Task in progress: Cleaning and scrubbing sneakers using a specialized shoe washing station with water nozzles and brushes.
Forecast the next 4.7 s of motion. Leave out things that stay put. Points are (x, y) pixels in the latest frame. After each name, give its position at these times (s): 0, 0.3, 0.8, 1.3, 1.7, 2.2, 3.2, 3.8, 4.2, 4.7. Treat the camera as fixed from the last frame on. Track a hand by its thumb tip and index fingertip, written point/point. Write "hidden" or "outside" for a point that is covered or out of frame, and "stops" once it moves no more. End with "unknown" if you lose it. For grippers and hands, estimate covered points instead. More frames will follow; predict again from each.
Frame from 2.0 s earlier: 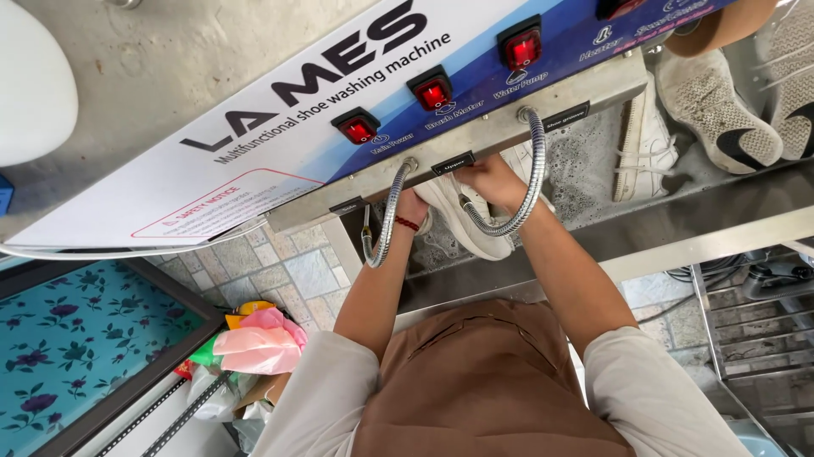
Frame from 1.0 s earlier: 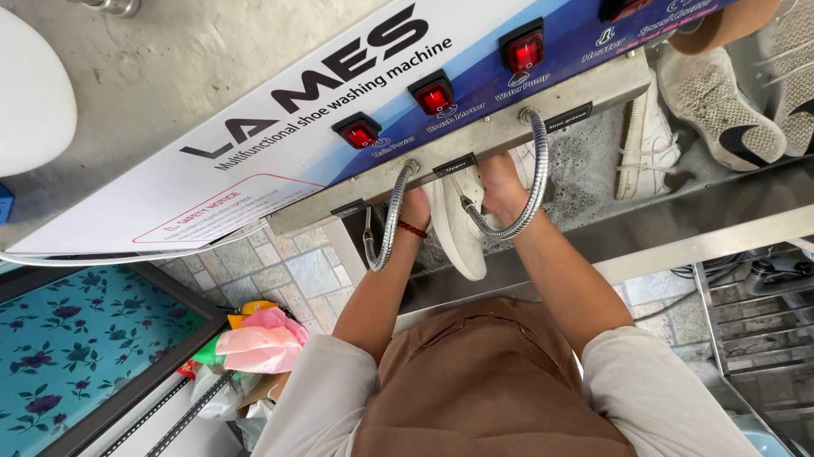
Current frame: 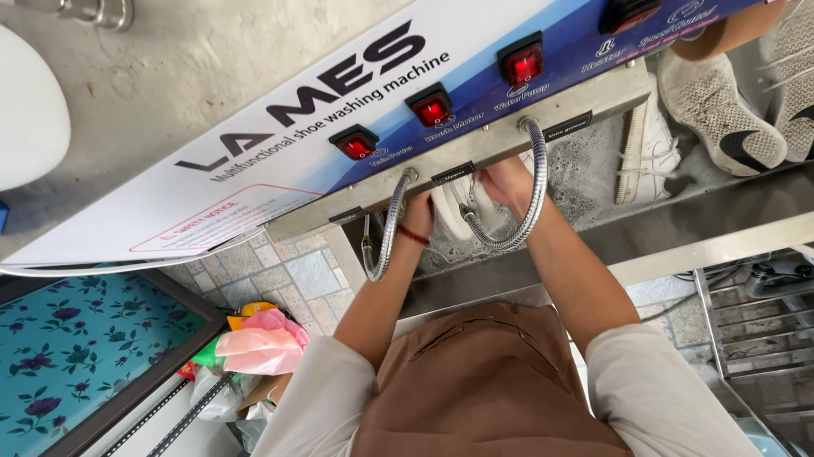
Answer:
white sneaker with dark insole: (455, 203) (452, 196) (443, 197) (446, 186) (453, 177) (473, 177) (479, 191) (489, 189) (476, 184) (494, 187)
left hand: (425, 171)/(434, 164) (433, 168)/(433, 160) (424, 177)/(432, 169) (425, 173)/(425, 160) (449, 179)/(444, 162) (433, 161)/(435, 160) (438, 161)/(436, 147) (435, 151)/(435, 141) (449, 162)/(448, 149) (441, 171)/(442, 163)
right hand: (472, 137)/(462, 133) (468, 135)/(460, 127) (457, 164)/(452, 145) (456, 131)/(448, 120) (469, 118)/(460, 115) (483, 154)/(471, 151) (465, 181)/(455, 179) (462, 191)/(453, 183) (464, 190)/(450, 176) (458, 199)/(449, 199)

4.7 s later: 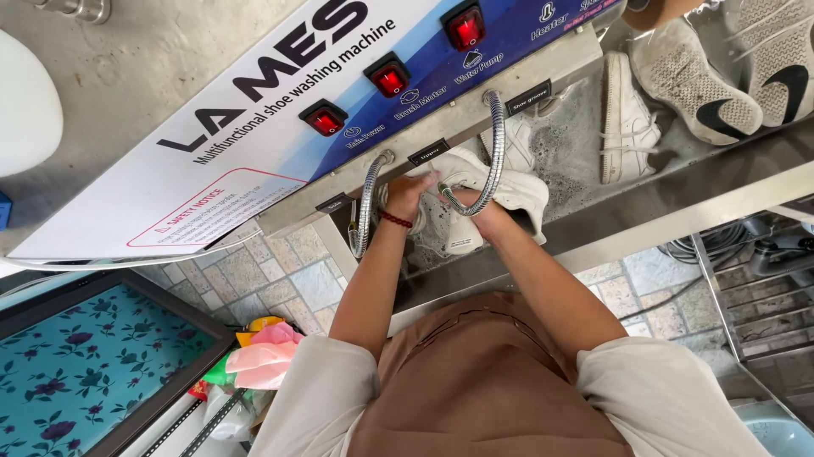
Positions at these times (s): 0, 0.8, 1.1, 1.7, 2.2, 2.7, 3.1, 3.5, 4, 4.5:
white sneaker with dark insole: (481, 182) (456, 181) (446, 181) (442, 191) (443, 195) (443, 198) (433, 200) (426, 195) stops
left hand: (430, 170)/(430, 163) (420, 159)/(419, 145) (390, 149)/(407, 139) (393, 153)/(412, 144) (404, 156)/(420, 150) (414, 170)/(422, 159) (401, 164)/(410, 160) (405, 174)/(410, 163) (389, 156)/(407, 152) (406, 174)/(415, 172)
right hand: (446, 194)/(439, 196) (447, 177)/(438, 173) (446, 154)/(431, 153) (452, 132)/(432, 131) (459, 137)/(440, 137) (445, 147)/(427, 148) (439, 169)/(431, 151) (450, 142)/(435, 136) (442, 124)/(428, 124) (446, 145)/(433, 143)

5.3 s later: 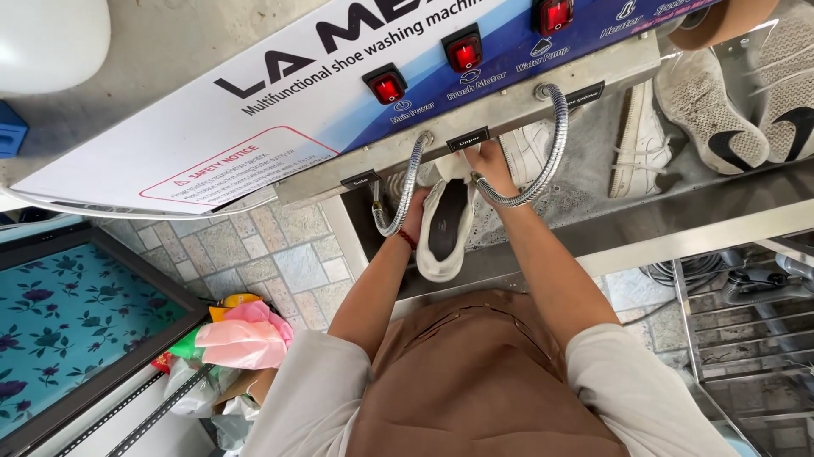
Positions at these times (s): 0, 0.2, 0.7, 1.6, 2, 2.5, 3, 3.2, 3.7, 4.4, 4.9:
white sneaker with dark insole: (446, 218) (458, 215) (450, 202) (467, 220) (467, 219) (463, 208) (464, 207) (461, 206) (460, 217) (473, 216) (471, 209)
left hand: (430, 190)/(447, 192) (433, 176)/(436, 156) (439, 151)/(441, 143) (470, 177)/(461, 149) (467, 178)/(464, 153) (459, 164)/(452, 153) (430, 146)/(431, 144) (420, 146)/(422, 139) (435, 153)/(441, 152) (462, 167)/(451, 150) (455, 164)/(449, 151)
right hand: (461, 145)/(456, 139) (466, 135)/(459, 135) (517, 91)/(462, 85) (520, 109)/(468, 116) (518, 114)/(472, 119) (471, 157)/(464, 155) (467, 142)/(465, 124) (485, 130)/(472, 121) (479, 132)/(469, 128) (477, 156)/(472, 149) (472, 156)/(466, 148)

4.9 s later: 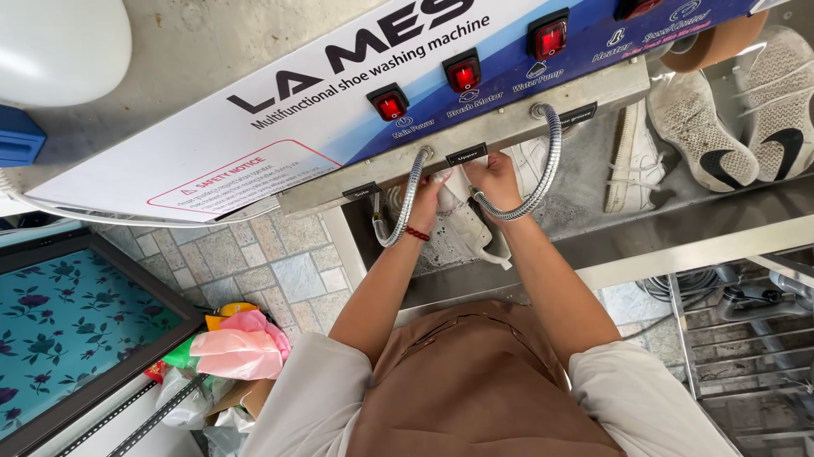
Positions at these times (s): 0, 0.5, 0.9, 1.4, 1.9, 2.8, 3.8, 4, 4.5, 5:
white sneaker with dark insole: (463, 216) (453, 198) (438, 190) (453, 193) (452, 180) (451, 192) (457, 199) (454, 200) (476, 224) (463, 181)
left hand: (448, 171)/(443, 159) (443, 211)/(458, 173) (452, 217)/(414, 186) (431, 178)/(432, 167) (427, 153)/(426, 151) (433, 167)/(437, 157) (443, 174)/(438, 169) (441, 180)/(437, 180) (479, 225)/(485, 225) (438, 144)/(452, 148)
right hand: (464, 164)/(459, 156) (493, 162)/(475, 167) (496, 157)/(465, 152) (469, 148)/(467, 141) (488, 108)/(468, 111) (471, 157)/(471, 133) (464, 221)/(473, 214) (465, 237)/(470, 237) (469, 202)/(472, 210) (460, 190)/(446, 198)

